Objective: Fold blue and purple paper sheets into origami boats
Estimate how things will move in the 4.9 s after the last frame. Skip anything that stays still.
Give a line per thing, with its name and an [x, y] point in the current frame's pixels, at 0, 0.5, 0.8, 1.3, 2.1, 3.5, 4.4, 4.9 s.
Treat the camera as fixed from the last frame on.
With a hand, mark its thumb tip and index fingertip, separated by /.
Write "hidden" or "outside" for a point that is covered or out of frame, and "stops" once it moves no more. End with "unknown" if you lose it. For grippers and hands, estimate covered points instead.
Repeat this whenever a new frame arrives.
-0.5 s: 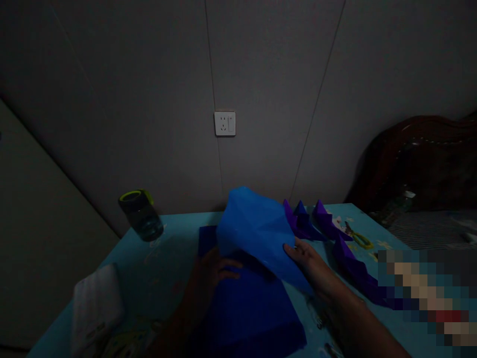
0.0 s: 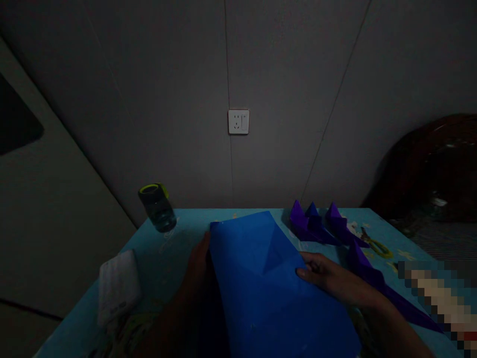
light blue paper sheet: [274, 288] [264, 281] [273, 254] [248, 218] [254, 217] [250, 271] stops
purple origami paper boat: [304, 225] [304, 225] [304, 225] [304, 225] [304, 225] [333, 227] [254, 253] [271, 275]
left hand: [214, 231]/[225, 238] [209, 231]/[212, 229] [232, 246]/[238, 242] [222, 241]/[220, 233] [224, 242]/[222, 232] [246, 291]/[249, 266] [242, 264]/[235, 238] [257, 282]/[258, 254]
right hand: [298, 271]/[286, 266] [292, 259]/[281, 256] [298, 241]/[288, 236] [290, 250]/[284, 257] [298, 237]/[291, 247] [312, 238]/[315, 227] [263, 297]/[253, 286] [271, 271]/[270, 267]

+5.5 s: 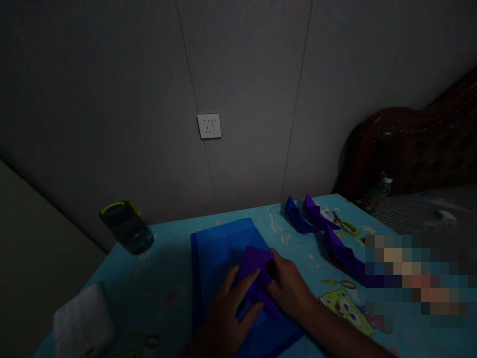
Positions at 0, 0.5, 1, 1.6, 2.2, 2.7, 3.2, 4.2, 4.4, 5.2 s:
purple origami paper boat: [257, 276] [255, 274] [244, 276] [249, 284] [247, 286] [248, 289] [240, 283] [251, 284] [248, 282] [252, 288]
left hand: [256, 302]/[257, 272] [250, 293]/[252, 264] [232, 282]/[234, 251] [241, 280]/[243, 263] [231, 274]/[237, 262] [234, 277]/[240, 259] [232, 274]/[233, 253] [235, 282]/[242, 254] [245, 281]/[242, 256] [243, 278]/[245, 269]
right hand: [262, 274]/[261, 268] [261, 264]/[258, 267] [264, 259]/[261, 261] [255, 266]/[252, 258] [256, 267]/[243, 261] [257, 278]/[258, 289] [256, 275]/[258, 280] [261, 274]/[249, 255] [259, 283]/[247, 255] [255, 280]/[249, 254]

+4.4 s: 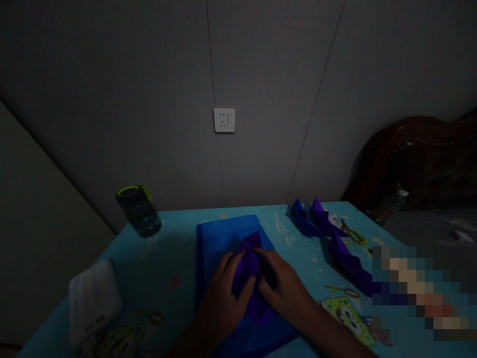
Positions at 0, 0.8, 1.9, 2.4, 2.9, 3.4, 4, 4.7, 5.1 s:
purple origami paper boat: [251, 276] [255, 283] [257, 287] [262, 288] [258, 288] [249, 272] [247, 269] [248, 264] [257, 258]
left hand: [248, 276]/[247, 251] [247, 272]/[249, 263] [244, 270]/[254, 257] [255, 281]/[257, 262] [249, 275]/[254, 258] [234, 257]/[236, 246] [234, 260]/[230, 253] [223, 255]/[225, 242] [227, 256]/[229, 242]
right hand: [261, 279]/[252, 251] [258, 275]/[254, 250] [260, 259]/[256, 256] [262, 270]/[264, 266] [262, 270]/[261, 270] [264, 259]/[259, 263] [264, 259]/[259, 261] [268, 254]/[265, 257] [279, 242]/[278, 251]

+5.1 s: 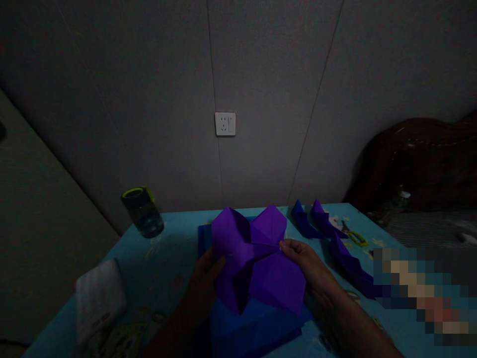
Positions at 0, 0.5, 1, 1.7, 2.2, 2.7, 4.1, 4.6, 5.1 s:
purple origami paper boat: [257, 259] [253, 260] [254, 271] [256, 273] [262, 249] [239, 224] [252, 286] [245, 276] [256, 288]
left hand: [228, 256]/[230, 243] [226, 249]/[225, 236] [231, 254]/[232, 242] [225, 252]/[225, 236] [209, 237]/[211, 236] [199, 239]/[199, 232] [217, 246]/[221, 234] [209, 241]/[201, 228] [202, 244]/[206, 231]
right hand: [278, 243]/[278, 252] [275, 245]/[276, 255] [268, 253]/[260, 257] [277, 246]/[266, 247] [296, 231]/[296, 239] [292, 229]/[276, 232] [278, 255]/[271, 233] [293, 231]/[271, 236] [270, 255]/[263, 249]

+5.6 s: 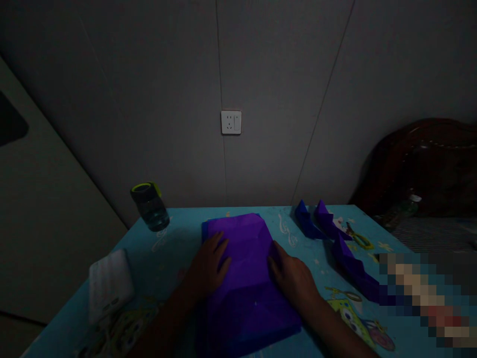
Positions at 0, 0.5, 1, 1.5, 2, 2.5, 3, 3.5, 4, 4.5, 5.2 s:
purple origami paper boat: [248, 278] [247, 298] stops
purple origami paper boat: [356, 267] [356, 267] [356, 267] [356, 267] [331, 257] [238, 253] [250, 259] [247, 260] [242, 265] [248, 255] [257, 262]
left hand: [227, 258]/[229, 241] [229, 263]/[231, 245] [228, 277]/[233, 260] [228, 330]/[232, 307] [264, 289]/[269, 272] [229, 244]/[228, 228] [239, 252]/[243, 236] [231, 247]/[233, 231] [241, 256]/[236, 248] [238, 259]/[237, 244] [243, 264]/[248, 245]
right hand: [272, 259]/[271, 243] [245, 240]/[249, 225] [278, 267]/[269, 250] [328, 310]/[318, 292] [347, 295]/[336, 285] [248, 253]/[243, 252] [249, 258]/[255, 251] [256, 252]/[253, 246] [252, 263]/[247, 251] [257, 254]/[257, 238] [262, 247]/[268, 243]

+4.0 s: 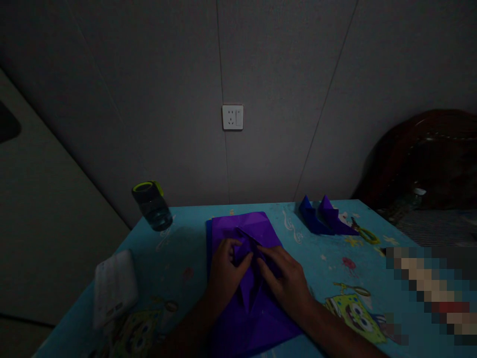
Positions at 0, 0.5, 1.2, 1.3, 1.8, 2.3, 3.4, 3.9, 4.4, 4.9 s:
purple origami paper boat: [250, 264] [256, 253] [264, 260] [264, 257] [256, 246] [265, 242] [246, 231] [247, 218] [248, 217] [242, 210]
left hand: [248, 254]/[242, 246] [245, 257]/[244, 243] [251, 262]/[254, 243] [249, 259]/[252, 241] [232, 242]/[231, 244] [220, 232]/[220, 230] [203, 230]/[204, 228] [206, 232]/[207, 229] [206, 232]/[206, 229] [215, 237]/[213, 231]
right hand: [260, 261]/[254, 249] [265, 252]/[264, 236] [269, 245]/[275, 241] [272, 242]/[274, 240] [284, 234]/[277, 229] [305, 222]/[298, 216] [299, 234]/[302, 244] [307, 222]/[296, 232] [299, 230]/[297, 241] [293, 226]/[280, 220]

